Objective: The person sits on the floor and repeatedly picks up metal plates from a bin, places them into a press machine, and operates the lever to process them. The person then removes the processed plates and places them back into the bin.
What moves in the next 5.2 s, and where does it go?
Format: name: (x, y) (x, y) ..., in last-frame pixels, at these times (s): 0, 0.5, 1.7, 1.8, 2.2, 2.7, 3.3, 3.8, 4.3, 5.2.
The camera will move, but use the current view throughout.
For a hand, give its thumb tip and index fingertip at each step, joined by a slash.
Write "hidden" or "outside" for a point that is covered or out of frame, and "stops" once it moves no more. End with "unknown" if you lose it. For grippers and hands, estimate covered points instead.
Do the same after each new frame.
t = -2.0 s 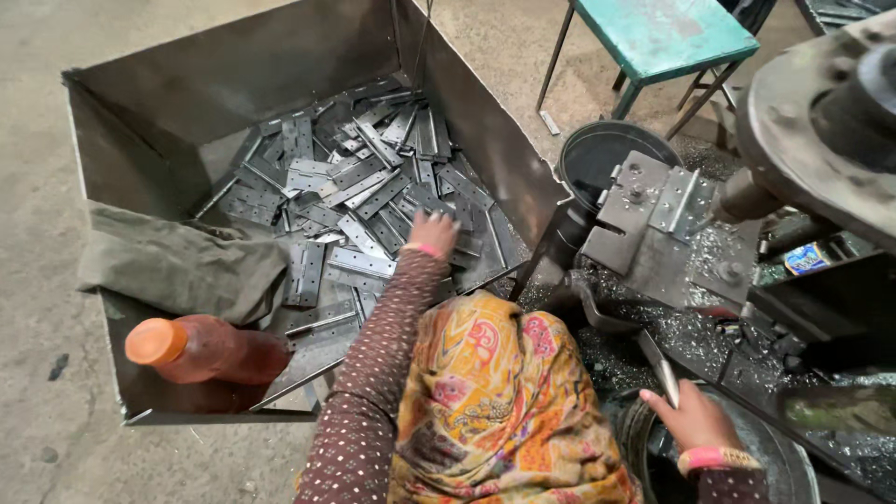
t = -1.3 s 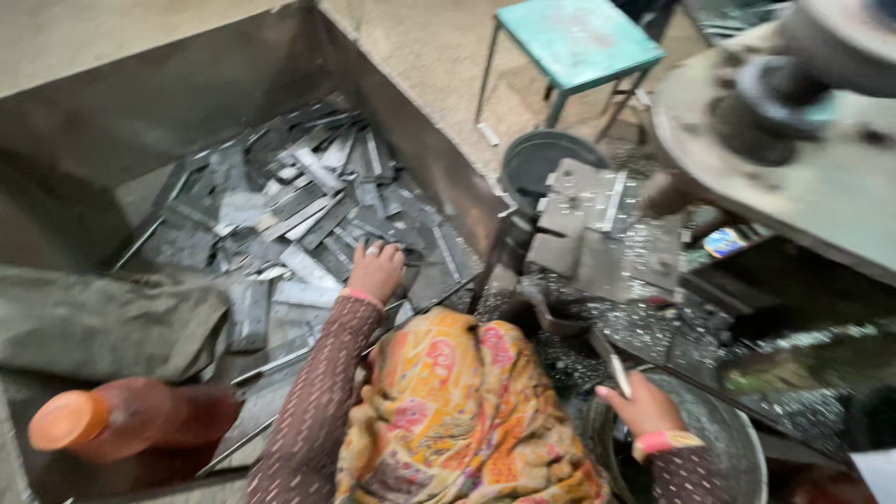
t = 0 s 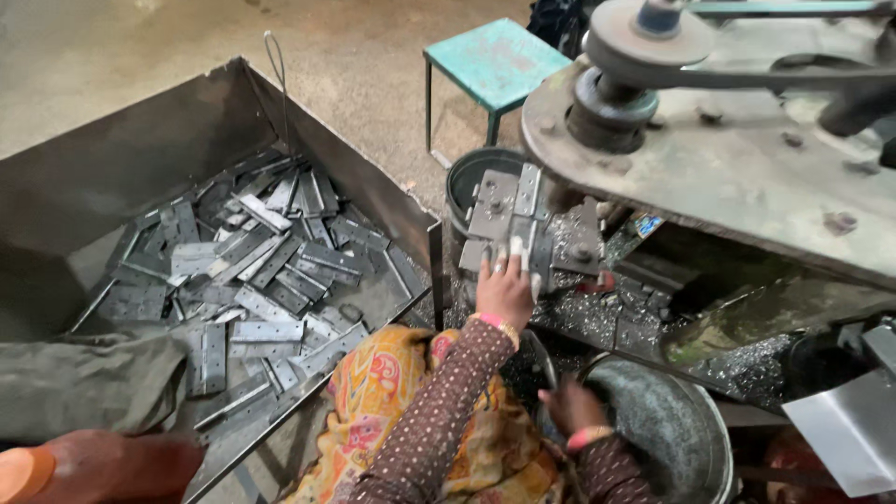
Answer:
bent metal machine lever: (543, 361) (542, 359) (522, 362) (529, 356) (521, 349) (514, 349) (514, 350) (545, 350) (546, 342) (560, 346)
steel hinge plate: (526, 245) (522, 227) (494, 211) (500, 219) (516, 299) (488, 255) (506, 247) (528, 236) (525, 212) (546, 203)
left hand: (522, 288)/(519, 270) (534, 261)/(516, 240) (492, 249)/(490, 255) (499, 252)/(502, 241) (493, 315)/(498, 295) (474, 281)/(481, 263) (500, 287)/(497, 269) (520, 269)/(515, 262) (526, 261)/(522, 247) (529, 262)/(530, 248)
right hand: (541, 390)/(563, 382) (543, 389)/(569, 379) (525, 404)/(544, 395) (525, 389)/(548, 377) (512, 381)/(538, 377) (511, 381)/(533, 376) (515, 389)/(534, 385) (540, 380)/(562, 370) (543, 380)/(569, 373) (556, 386)/(583, 379)

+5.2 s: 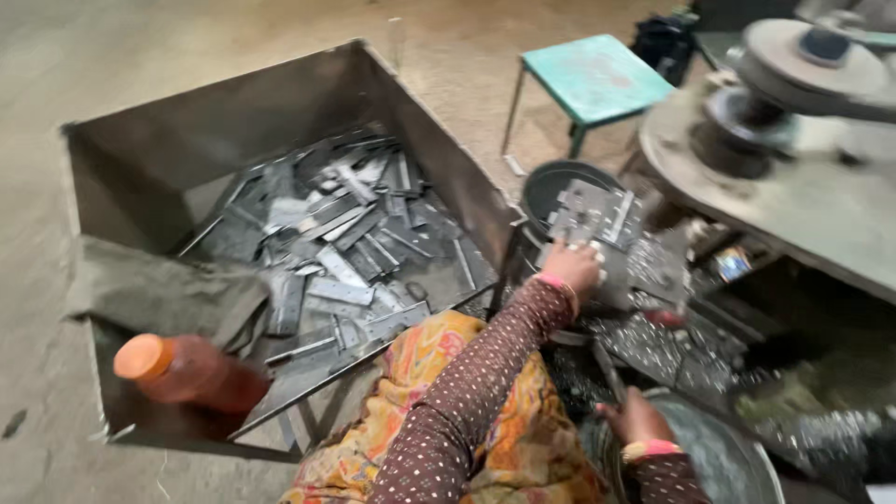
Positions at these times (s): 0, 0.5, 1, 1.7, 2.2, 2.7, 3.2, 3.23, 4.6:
bent metal machine lever: (606, 367) (599, 378) (596, 360) (607, 386) (611, 379) (595, 368) (590, 376) (589, 382) (593, 361)
steel hinge plate: (617, 220) (606, 218) (597, 218) (601, 229) (601, 229) (601, 229) (605, 215) (604, 212) (604, 202)
steel hinge plate: hidden hidden hidden (383, 241) (386, 262) (589, 272) (593, 265) (593, 262) (592, 248)
left hand: (590, 276)/(593, 262) (591, 267)/(589, 258) (584, 265)/(583, 263) (404, 259)/(408, 248) (400, 277)/(397, 272) (593, 334)/(590, 288) (585, 305)/(586, 279) (584, 305)/(586, 280) (591, 278)/(580, 268)
right hand: (596, 406)/(625, 405) (586, 410)/(612, 420) (582, 391)/(615, 395) (598, 416)/(627, 416) (604, 407)/(626, 411) (589, 399)/(619, 404) (582, 414)/(609, 414) (583, 412)/(609, 413) (586, 393)/(611, 391)

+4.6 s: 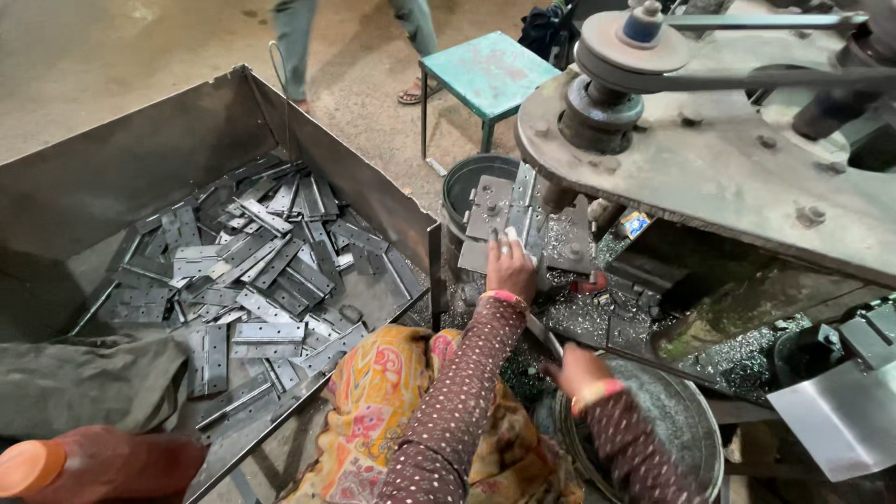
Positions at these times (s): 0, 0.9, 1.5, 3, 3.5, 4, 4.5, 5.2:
bent metal machine lever: (545, 337) (546, 329) (551, 336) (549, 338) (538, 368) (534, 368) (534, 367) (551, 365)
steel hinge plate: (524, 231) (531, 221) (528, 204) (493, 248) (525, 253) (520, 237) (517, 220) (529, 210)
left hand: (527, 259)/(516, 252) (531, 266)/(521, 261) (526, 247)/(523, 242) (512, 292)/(498, 266) (520, 292)/(518, 272) (519, 271)/(512, 253) (516, 272)/(510, 270) (516, 267)/(512, 257)
right hand: (543, 370)/(566, 363) (544, 369)/(573, 354) (545, 366)/(572, 359) (541, 370)/(571, 365) (539, 402)/(561, 395) (531, 398)/(554, 402) (532, 398)/(551, 402) (546, 398)/(568, 398)

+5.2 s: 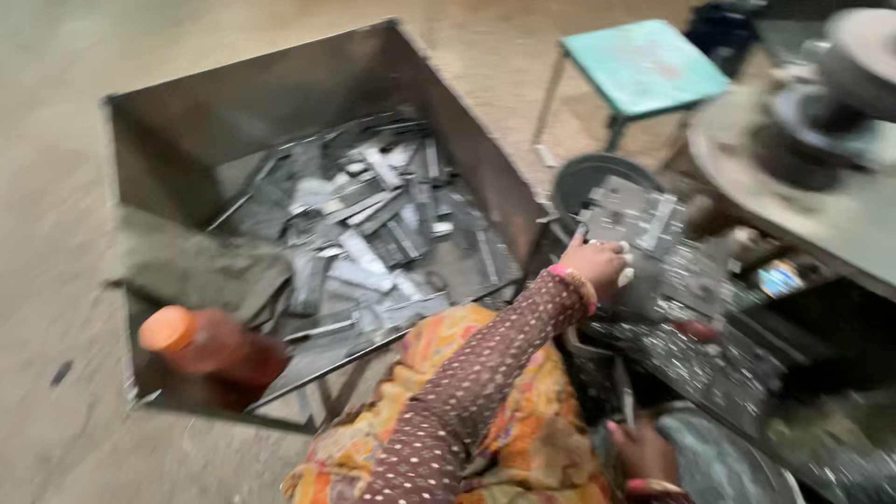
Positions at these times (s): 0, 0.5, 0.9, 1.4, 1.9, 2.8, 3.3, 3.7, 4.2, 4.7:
bent metal machine lever: (624, 389) (650, 393) (648, 387) (633, 385) (630, 373) (640, 364) (635, 371) (631, 368) (636, 364) (630, 372)
steel hinge plate: (654, 221) (654, 221) (654, 221) (654, 221) (654, 221) (678, 199) (675, 193) (674, 192) (677, 192) hidden
steel hinge plate: hidden (407, 221) (416, 205) (647, 305) (645, 272) (653, 253) (654, 242) (650, 241) (652, 246) (655, 233)
left hand: (627, 278)/(625, 266) (427, 255)/(419, 219) (420, 214)/(424, 205) (627, 336)/(649, 319) (657, 323)/(632, 294) (632, 291)/(628, 271) (642, 282)/(633, 271) (633, 292)/(622, 287) (637, 303)/(626, 297) (638, 283)/(625, 281)
right hand: (609, 421)/(633, 430) (635, 424)/(663, 431) (636, 420)/(666, 433) (621, 412)/(649, 421) (618, 405)/(647, 412) (626, 396)/(653, 404) (625, 403)/(651, 406) (615, 406)/(648, 405) (621, 396)/(657, 395) (615, 407)/(645, 414)

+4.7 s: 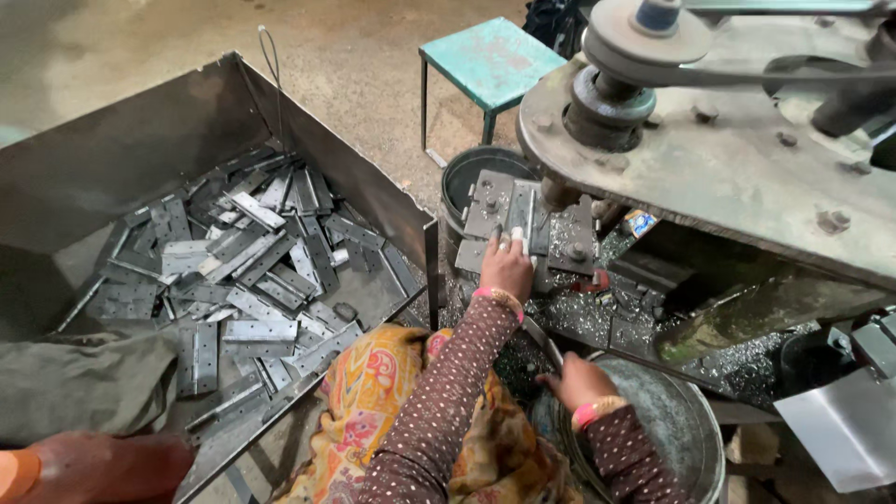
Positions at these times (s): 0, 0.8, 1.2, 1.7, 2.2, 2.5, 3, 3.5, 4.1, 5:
bent metal machine lever: (545, 343) (540, 359) (542, 357) (548, 341) (547, 341) (547, 340) (539, 366) (540, 366) (539, 356) (566, 358)
steel hinge plate: (526, 216) (526, 198) (528, 197) (541, 278) (498, 251) (513, 260) (525, 248) (528, 238) (526, 214) (533, 209)
left hand: (525, 263)/(516, 264) (516, 237)/(515, 242) (519, 238)/(517, 241) (523, 302)/(527, 281) (540, 271)/(532, 256) (520, 295)/(498, 264) (527, 274)/(513, 261) (520, 267)/(514, 254) (523, 255)/(516, 240) (330, 270)/(315, 261)
right hand: (540, 379)/(567, 377) (535, 391)/(558, 389) (534, 391)/(553, 393) (543, 370)/(569, 369) (541, 368)/(569, 367) (540, 372)/(569, 364) (537, 394)/(556, 389) (538, 396)/(559, 395) (531, 392)/(557, 389) (553, 381)/(580, 378)

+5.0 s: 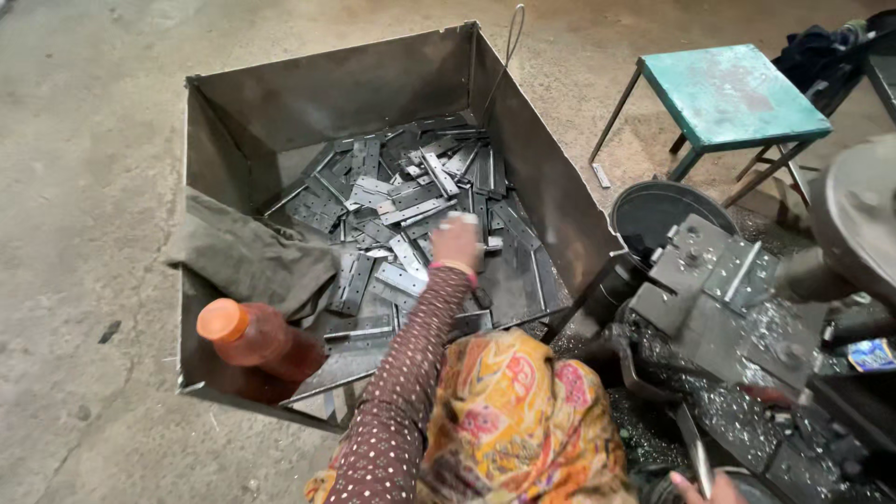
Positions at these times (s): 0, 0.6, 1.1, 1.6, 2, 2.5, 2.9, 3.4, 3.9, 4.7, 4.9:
bent metal machine lever: (690, 437) (692, 431) (678, 428) (685, 417) (674, 423) (675, 415) (683, 417) (680, 418) (685, 422) (708, 431) (710, 430)
steel hinge plate: (739, 276) (739, 276) (739, 276) (739, 276) (744, 253) (741, 237) hidden hidden hidden hidden hidden
steel hinge plate: (461, 223) (445, 220) (650, 248) (715, 336) (719, 311) (714, 290) (731, 278) (733, 264) (741, 253) (685, 310) (684, 300)
left hand: (479, 241)/(469, 227) (447, 240)/(440, 237) (614, 281)/(617, 265) (706, 386)/(690, 347) (698, 350)/(692, 333) (692, 332)/(693, 309) (707, 323)/(702, 303) (708, 307)/(705, 296) (709, 304)/(709, 293) (715, 348)/(719, 340) (698, 334)/(683, 300)
right hand: (664, 453)/(696, 466) (667, 460)/(694, 451) (661, 457)/(692, 471) (660, 444)/(694, 462) (654, 455)/(688, 465) (660, 444)/(689, 456) (660, 448)/(697, 456) (657, 447)/(694, 458) (669, 447)/(697, 469) (739, 436)/(773, 446) (733, 445)/(761, 446)

